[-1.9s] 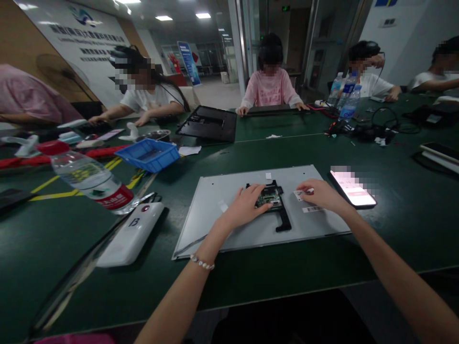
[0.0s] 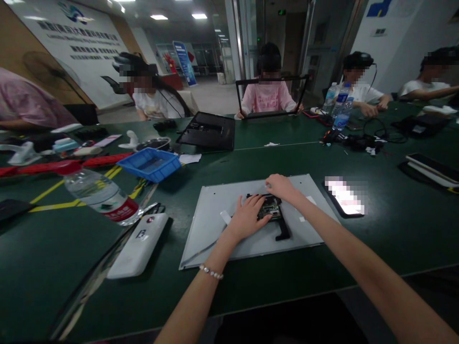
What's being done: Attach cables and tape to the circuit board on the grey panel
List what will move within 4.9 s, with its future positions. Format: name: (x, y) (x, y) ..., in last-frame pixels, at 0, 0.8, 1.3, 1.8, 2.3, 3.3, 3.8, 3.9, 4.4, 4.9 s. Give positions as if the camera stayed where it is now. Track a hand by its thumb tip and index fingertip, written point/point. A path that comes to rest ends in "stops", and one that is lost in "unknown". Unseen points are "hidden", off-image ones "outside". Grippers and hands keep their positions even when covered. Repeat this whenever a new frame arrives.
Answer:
small white tape piece: (268, 185) (282, 187) (282, 187) (282, 187) (282, 187) (281, 186) (274, 189) (273, 189) (266, 193) (266, 193)
left hand: (272, 216)/(268, 199) (272, 216)/(269, 199) (272, 217)/(269, 200) (272, 216)/(269, 200) (271, 217)/(269, 201) (282, 218)/(283, 208) stops
right hand: (268, 187)/(267, 186) (301, 200)/(296, 192) (306, 205)/(298, 202) (299, 202)/(295, 199) (299, 202)/(295, 201) (285, 190)/(282, 189) (270, 193)/(269, 196) (268, 195)/(268, 197) (297, 197)/(291, 192) (300, 202)/(297, 201)

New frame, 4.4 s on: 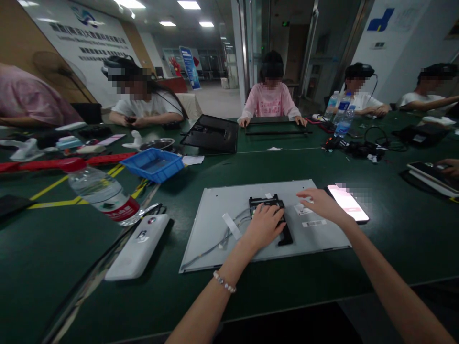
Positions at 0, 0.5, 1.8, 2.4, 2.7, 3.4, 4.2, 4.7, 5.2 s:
small white tape piece: (269, 196) (269, 196) (269, 196) (269, 196) (269, 196) (271, 196) (295, 194) stops
small white tape piece: (299, 207) (298, 208) (286, 212) (288, 215) (288, 215) (296, 214) (302, 206) stops
long white tape strip: (232, 226) (232, 226) (232, 226) (235, 225) (218, 222) (215, 216) stops
left hand: (285, 224)/(286, 213) (285, 223)/(286, 212) (287, 227)/(289, 218) (229, 217)/(230, 211) (216, 210)/(221, 209) (273, 197)/(271, 194) (296, 197)/(294, 196) (261, 209)/(256, 186) (257, 230)/(258, 195)
right hand: (301, 202)/(294, 196) (303, 207)/(300, 206) (291, 215)/(287, 213) (293, 213)/(288, 206) (295, 213)/(289, 208) (299, 218)/(294, 215) (310, 204)/(306, 198) (303, 209)/(298, 202) (305, 213)/(299, 209)

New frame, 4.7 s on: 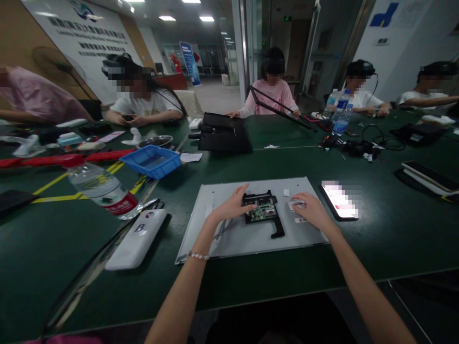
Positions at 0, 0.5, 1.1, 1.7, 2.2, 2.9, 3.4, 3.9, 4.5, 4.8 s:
small white tape piece: (286, 192) (286, 192) (286, 193) (286, 195) (286, 193) (285, 193) (284, 193) (275, 194) (262, 196) (262, 196)
left hand: (254, 206)/(250, 184) (250, 226)/(252, 193) (250, 229)/(253, 194) (250, 229)/(253, 194) (251, 228)/(253, 194) (250, 228)/(253, 194) (250, 228)/(253, 194) (250, 230)/(253, 194) (258, 231)/(260, 196) (272, 222)/(276, 207)
right hand: (295, 206)/(291, 200) (297, 210)/(292, 206) (288, 196)/(284, 193) (289, 196)/(286, 194) (290, 197)/(285, 196) (290, 196)/(285, 195) (290, 196)/(285, 194) (265, 198)/(262, 200) (299, 204)/(295, 198) (300, 211)/(298, 205)

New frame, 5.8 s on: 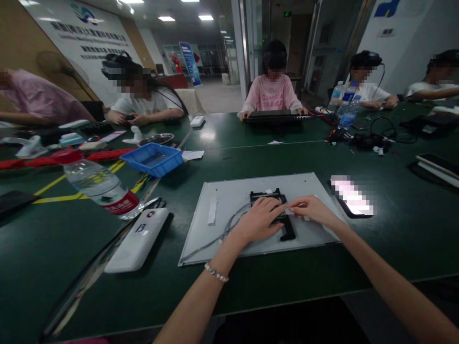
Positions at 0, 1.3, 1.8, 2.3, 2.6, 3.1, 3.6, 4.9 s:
small white tape piece: (269, 191) hidden (273, 188) (291, 184) (291, 184) (291, 184) (290, 186) hidden
small white tape piece: (288, 210) (289, 209) (303, 201) (301, 200) (301, 200) (301, 200) hidden hidden
left hand: (282, 225)/(289, 208) (270, 200)/(274, 192) (273, 186)/(273, 188) (290, 186)/(290, 184) (270, 191)/(270, 175) (263, 222)/(261, 187) unknown
right hand: (292, 209)/(288, 209) (292, 214)/(288, 209) (308, 203)/(308, 203) (310, 199)/(306, 193) (309, 197)/(305, 190) (304, 197)/(300, 189) (292, 188)/(290, 186) (276, 191)/(270, 191)

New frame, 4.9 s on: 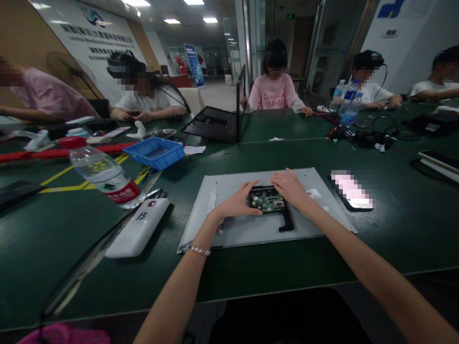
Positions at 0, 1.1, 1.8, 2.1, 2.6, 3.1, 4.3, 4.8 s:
small white tape piece: hidden hidden (300, 194) (300, 195) (289, 201) stops
long white tape strip: (212, 201) (212, 201) (212, 201) (212, 201) (212, 201) (212, 201) (212, 207) (229, 199)
left hand: (262, 214)/(260, 180) (261, 214)/(260, 180) (261, 213)/(261, 181) (261, 214)/(261, 180) (279, 211)/(287, 198) (282, 212)/(289, 205) (217, 197)/(219, 192) (224, 188)/(223, 187)
right hand: (275, 184)/(269, 184) (274, 185)/(268, 183) (309, 197)/(305, 195) (308, 196)/(305, 196) (293, 202)/(290, 201) (290, 203)/(287, 201) (296, 198)/(291, 197) (299, 192)/(293, 191)

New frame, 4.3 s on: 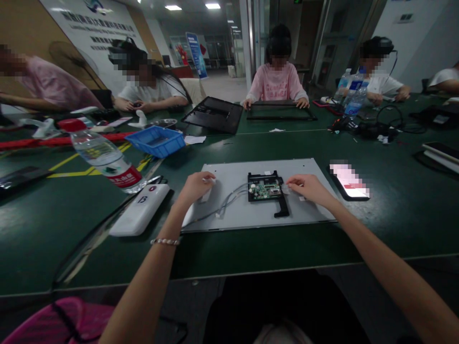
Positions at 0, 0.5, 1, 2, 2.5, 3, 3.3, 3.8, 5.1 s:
small white tape piece: (285, 189) (285, 189) (285, 189) (285, 189) (285, 189) (285, 189) (285, 189) (286, 191) (301, 175)
long white tape strip: (207, 192) (222, 183) (228, 198) (229, 197) (231, 200) (231, 201) (232, 200) (237, 198) hidden
left hand: (213, 184)/(216, 180) (220, 175)/(219, 174) (226, 185)/(226, 179) (232, 202)/(230, 197) (229, 196)/(229, 196) (225, 193)/(226, 195) (227, 190)/(228, 192) (243, 197)/(240, 203) (230, 190)/(229, 191)
right hand: (291, 186)/(286, 186) (294, 180)/(288, 179) (284, 184)/(273, 178) (239, 212)/(236, 212) (228, 241)/(233, 220) (232, 238)/(234, 224) (245, 219)/(243, 214) (290, 189)/(286, 187) (301, 177)/(298, 173)

